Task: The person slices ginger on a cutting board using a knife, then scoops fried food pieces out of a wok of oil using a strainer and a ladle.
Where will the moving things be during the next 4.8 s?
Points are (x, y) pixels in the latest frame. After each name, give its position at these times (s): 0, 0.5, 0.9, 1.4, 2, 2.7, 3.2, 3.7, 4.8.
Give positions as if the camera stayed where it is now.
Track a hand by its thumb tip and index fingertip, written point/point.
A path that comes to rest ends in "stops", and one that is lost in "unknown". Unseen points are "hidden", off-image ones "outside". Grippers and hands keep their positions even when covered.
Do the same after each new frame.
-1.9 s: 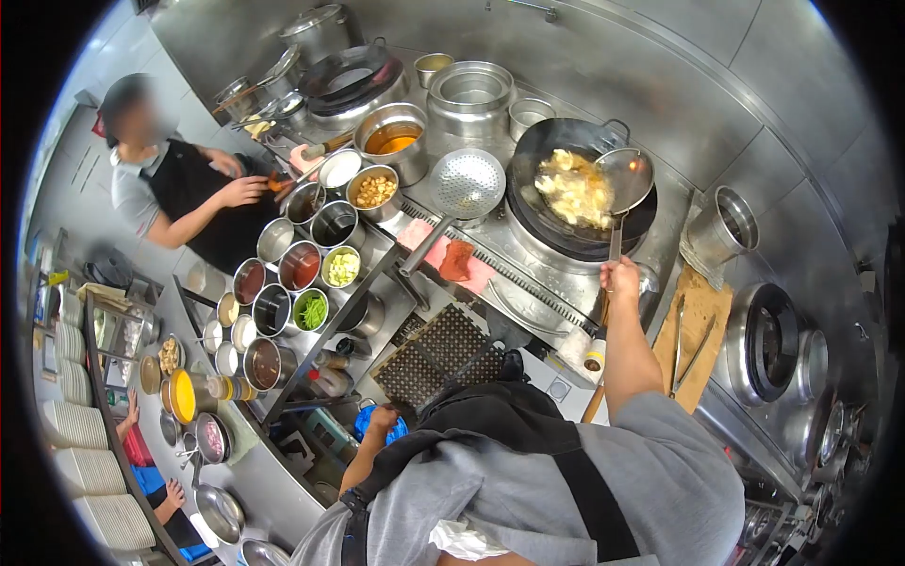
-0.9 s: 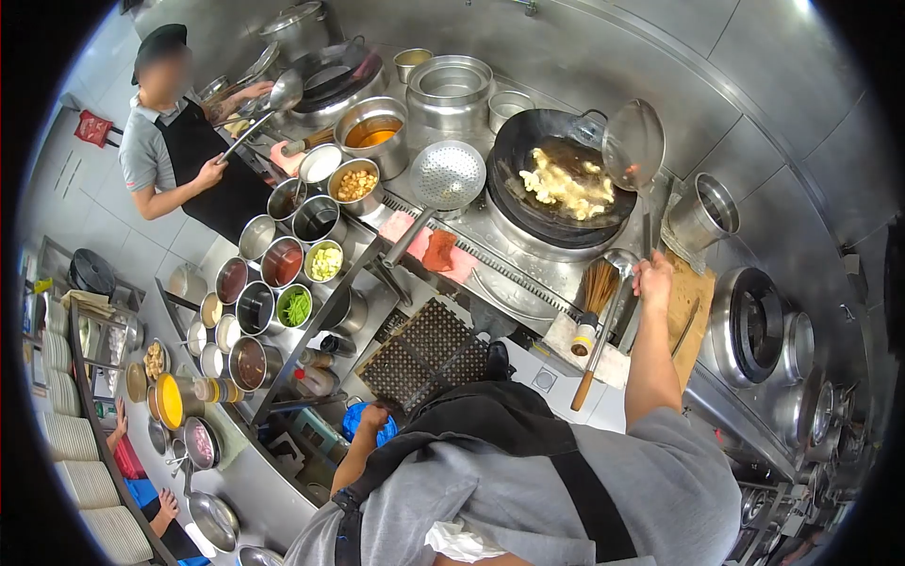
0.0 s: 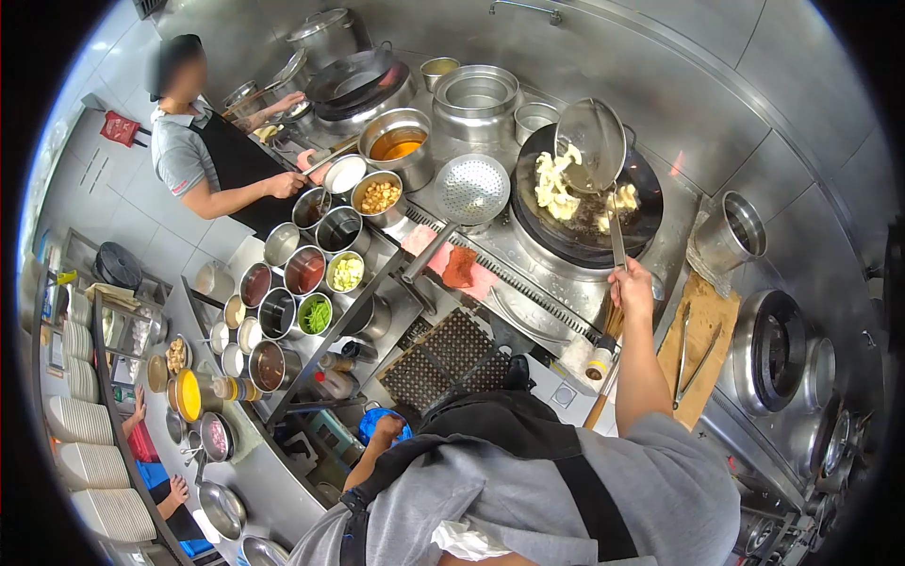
wire mesh strainer: (590, 146) (608, 158) (688, 170) (684, 162) (610, 148) (632, 180) (593, 145) (640, 190) (659, 172)
batch of fried food pieces: (566, 187) (580, 195) (580, 195) (580, 195) (580, 195) (580, 195) (569, 188) (579, 201) (579, 201)
right hand: (616, 265)/(613, 258) (651, 293)/(648, 279) (679, 284)/(685, 273) (677, 302)/(677, 294) (639, 281)/(641, 265) (629, 264)/(627, 259) (633, 270)/(630, 255) (639, 284)/(635, 279) (660, 279)/(664, 264)

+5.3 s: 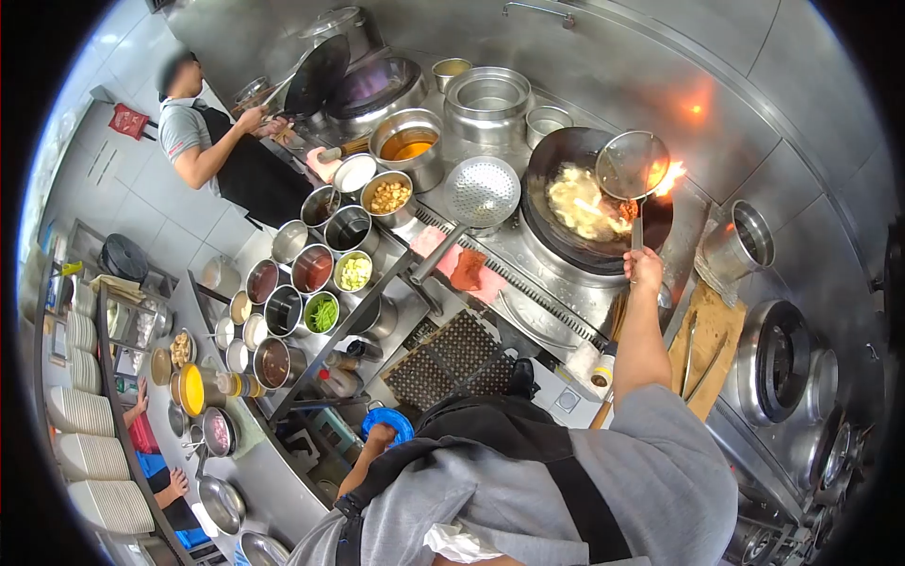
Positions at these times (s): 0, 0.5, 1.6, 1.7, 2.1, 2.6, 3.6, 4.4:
wire mesh strainer: (632, 166) (698, 197) (614, 171) (622, 155) (752, 203) (753, 221) stops
left hand: (399, 425)/(397, 426) (403, 421)/(400, 422) (403, 440)/(405, 436) (406, 446)/(407, 443) (405, 424)/(406, 421) (429, 375)/(429, 372) (460, 391)/(457, 391) (597, 445)/(595, 442)
right hand: (633, 248)/(632, 245) (693, 285)/(694, 281) (647, 288)/(647, 278) (654, 283)/(653, 273) (724, 274)/(722, 275) (772, 328)/(760, 330) (610, 504)/(612, 502) outside

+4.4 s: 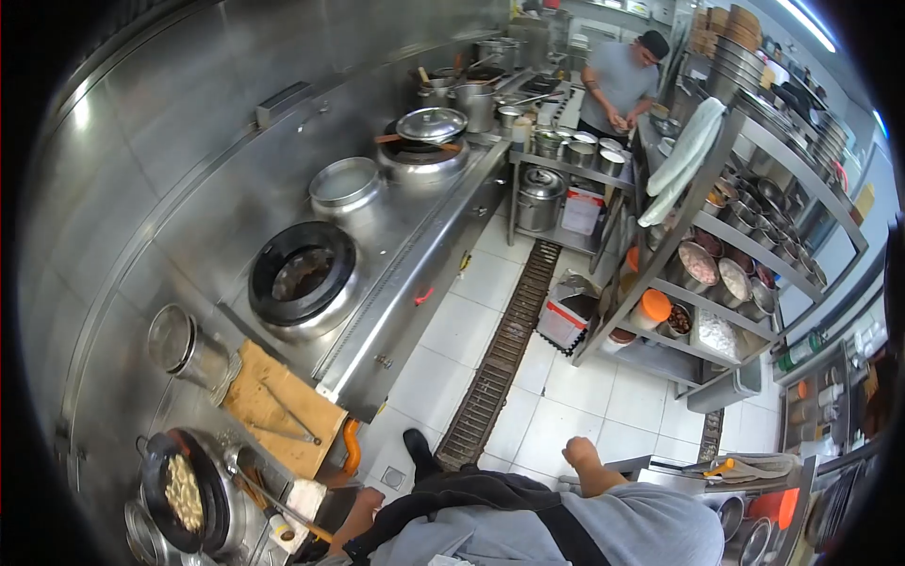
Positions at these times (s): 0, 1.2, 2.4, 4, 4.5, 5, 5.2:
left hand: (384, 493)/(384, 493) (446, 340)/(442, 344) (510, 210)/(506, 213) (600, 336)/(601, 336) (588, 427)/(588, 428) (557, 490)/(554, 494) (543, 501)/(543, 504)
right hand: (562, 447)/(567, 449) (567, 343)/(572, 347) (603, 233)/(606, 239) (422, 378)/(418, 379) (480, 430)/(472, 437) (283, 397)/(295, 398) (221, 361)/(233, 375)

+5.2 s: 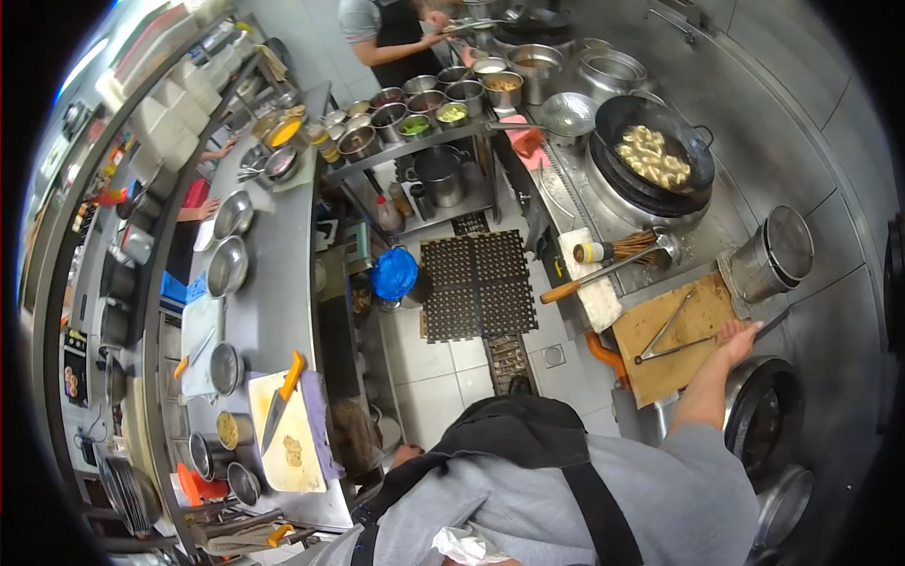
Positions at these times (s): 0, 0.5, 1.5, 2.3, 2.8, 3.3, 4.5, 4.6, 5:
wire mesh strainer: (789, 242) (786, 235) (668, 149) (655, 119) (656, 124) (648, 128) (684, 138) (669, 144) (650, 156)
batch of fried food pieces: (653, 156) (653, 156) (635, 141) (624, 135) (622, 127) (639, 136) stops
left hand: (422, 455)/(419, 450) (418, 362)/(419, 361) (487, 96)/(498, 93) (441, 209)/(441, 209) (391, 258)/(392, 260) (415, 242)/(421, 242) (478, 200)/(478, 202) (473, 196)/(474, 197) (451, 225)/(451, 227)
right hand: (758, 317)/(740, 316) (744, 239)/(744, 241) (629, 177)/(631, 176) (625, 184)/(635, 181) (625, 181)/(632, 176) (633, 176)/(641, 171) (658, 184)/(668, 177) (644, 185)/(658, 180) (577, 281)/(590, 290)

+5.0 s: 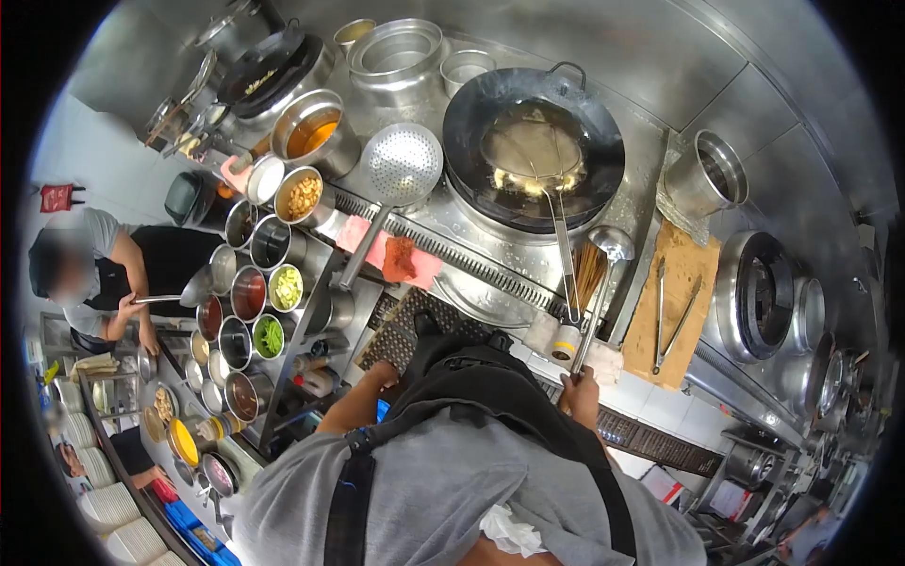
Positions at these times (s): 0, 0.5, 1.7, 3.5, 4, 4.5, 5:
wire mesh strainer: (532, 147) (532, 147) (532, 147) (532, 147) (532, 147) (609, 105) (540, 129)
long steel ladle with wooden handle: (612, 245) (624, 243) outside (640, 244) (617, 236) stops
batch of fried food pieces: (534, 180) (534, 180) (534, 180) (534, 180) (534, 180) (534, 180) (495, 148)
left hand: (392, 375)/(392, 373) (493, 349)/(499, 341) (356, 375)/(357, 374) (361, 349)/(362, 350) (357, 253)/(352, 251) (369, 260)/(369, 259) (365, 265)/(366, 259)
right hand: (571, 370)/(585, 364) (615, 372)/(615, 375) outside (612, 305)/(629, 295) (559, 280)/(587, 252) (634, 236)/(638, 222) (544, 229)/(544, 230)

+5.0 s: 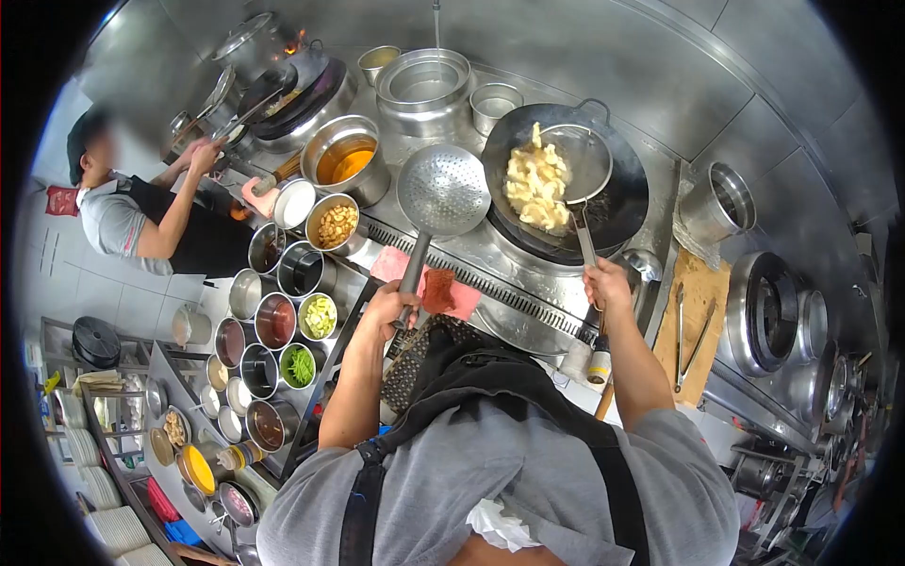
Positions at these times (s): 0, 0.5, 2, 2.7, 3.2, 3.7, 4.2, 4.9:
wire mesh strainer: (571, 164) (549, 155) (552, 181) (483, 130) (642, 167) (573, 168) (668, 124) (627, 170)
perforated steel skimmer ladle: (443, 190) (444, 191) (450, 218) (434, 213) (430, 195) stops
red-brown cloth: (438, 290) (438, 290) (438, 290) (438, 290) (438, 290) (442, 286) (427, 279) (519, 238)
batch of fried food pieces: (539, 184) (520, 181) (450, 234) (431, 220) (427, 198) stops
left hand: (418, 297)/(417, 290) (415, 302)/(414, 296) (419, 328)/(418, 322) (402, 317)/(402, 312) (386, 273)/(389, 275) (448, 289)/(428, 269) (430, 261)/(441, 260) (525, 220)/(530, 233)
right hand: (585, 262)/(584, 262) (590, 276)/(588, 272) (593, 300)/(594, 302) (579, 282)/(578, 260) (651, 286)/(646, 281) (593, 250)/(593, 256) (663, 238)/(666, 229) (675, 313)/(668, 307)

